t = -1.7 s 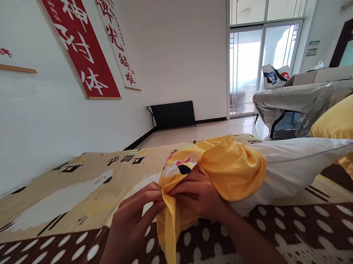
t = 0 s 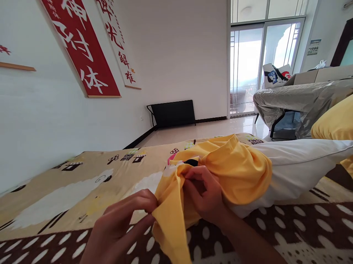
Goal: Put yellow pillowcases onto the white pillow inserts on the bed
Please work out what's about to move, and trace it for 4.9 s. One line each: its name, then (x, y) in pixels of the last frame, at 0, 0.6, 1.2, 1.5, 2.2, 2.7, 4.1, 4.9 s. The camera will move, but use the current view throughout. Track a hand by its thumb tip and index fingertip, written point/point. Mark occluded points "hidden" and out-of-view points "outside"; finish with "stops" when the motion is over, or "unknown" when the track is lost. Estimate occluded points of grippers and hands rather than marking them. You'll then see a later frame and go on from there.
left hand: (153, 212)/(154, 218) (167, 196)/(169, 201) (164, 191)/(168, 197) (168, 195)/(169, 195) (159, 201)/(165, 210) (166, 199)/(172, 200) (174, 208)/(173, 217) (171, 200)/(167, 209)
right hand: (184, 184)/(187, 182) (178, 200)/(179, 198) (176, 203)/(168, 195) (176, 204)/(167, 195) (179, 192)/(175, 194) (176, 195)/(171, 193) (181, 189)/(177, 191) (178, 195)/(174, 196)

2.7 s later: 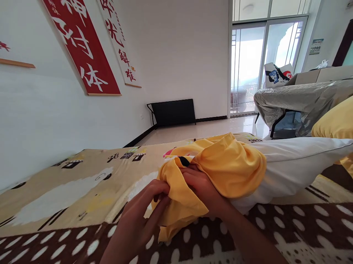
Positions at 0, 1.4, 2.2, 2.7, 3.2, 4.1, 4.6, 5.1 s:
left hand: (164, 196)/(170, 197) (172, 205)/(171, 214) (169, 197)/(164, 206) (152, 206)/(147, 218) unknown
right hand: (174, 192)/(169, 190) (179, 186)/(175, 188) (176, 192)/(172, 193) (174, 188)/(170, 187) (171, 205)/(164, 194) (174, 203)/(163, 203) (174, 199)/(163, 192) (175, 192)/(169, 188)

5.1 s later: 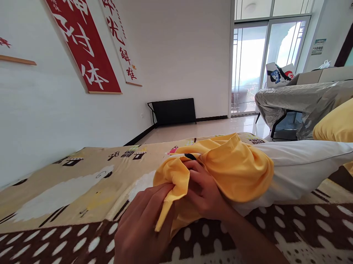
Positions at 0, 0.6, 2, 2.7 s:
left hand: (169, 198)/(176, 191) (171, 196)/(171, 197) (167, 195)/(169, 200) (163, 198)/(170, 203)
right hand: (178, 190)/(172, 186) (177, 192)/(167, 189) (179, 195)/(165, 194) (181, 196)/(168, 196)

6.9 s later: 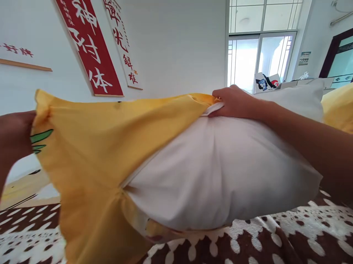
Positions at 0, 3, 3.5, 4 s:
yellow pillowcase with rabbit and carrot print: (108, 158) hidden (162, 182) (183, 188)
white pillow insert: (221, 172) hidden hidden (246, 200)
right hand: (208, 117)/(217, 107) (242, 155)/(242, 154) (242, 147)/(245, 151) (235, 154)/(232, 151)

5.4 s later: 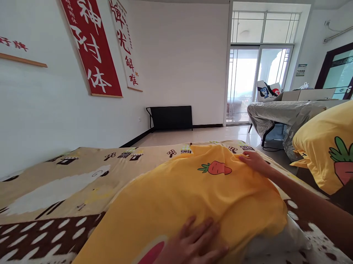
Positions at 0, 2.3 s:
yellow pillowcase with rabbit and carrot print: (188, 205) (197, 190)
left hand: (208, 263)/(226, 245) (164, 156)/(159, 162)
right hand: (239, 157)/(241, 162) (239, 143)/(238, 144)

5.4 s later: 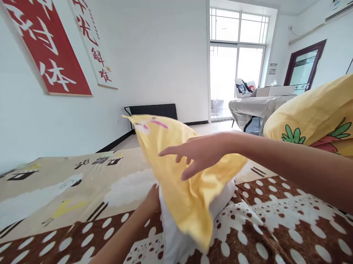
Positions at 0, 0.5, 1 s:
yellow pillowcase with rabbit and carrot print: (188, 172) (168, 174) (169, 169)
white pillow insert: (190, 231) (180, 204) (184, 198)
left hand: (175, 187)/(172, 183) (125, 201)/(135, 202) (138, 191)/(136, 194)

